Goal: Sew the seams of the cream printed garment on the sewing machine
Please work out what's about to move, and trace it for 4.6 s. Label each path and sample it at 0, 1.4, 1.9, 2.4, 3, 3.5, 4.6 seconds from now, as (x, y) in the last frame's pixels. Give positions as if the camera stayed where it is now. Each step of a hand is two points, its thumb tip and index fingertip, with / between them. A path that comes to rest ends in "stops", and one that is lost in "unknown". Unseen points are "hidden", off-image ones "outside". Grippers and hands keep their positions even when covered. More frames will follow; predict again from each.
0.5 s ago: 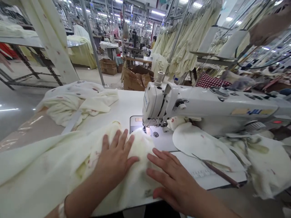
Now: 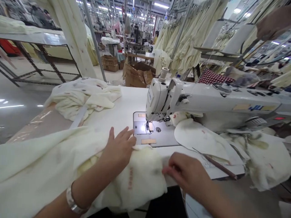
cream printed garment: (75, 167) (10, 184) outside (78, 153) (90, 149) (93, 147) (103, 137)
left hand: (129, 143)/(132, 143) (133, 173)/(143, 174) (115, 135)/(121, 139) (140, 130)/(141, 132) (142, 140)/(144, 138) (145, 153)/(150, 140) (147, 140)/(148, 141)
right hand: (158, 169)/(168, 172) (153, 197)/(152, 151) unknown

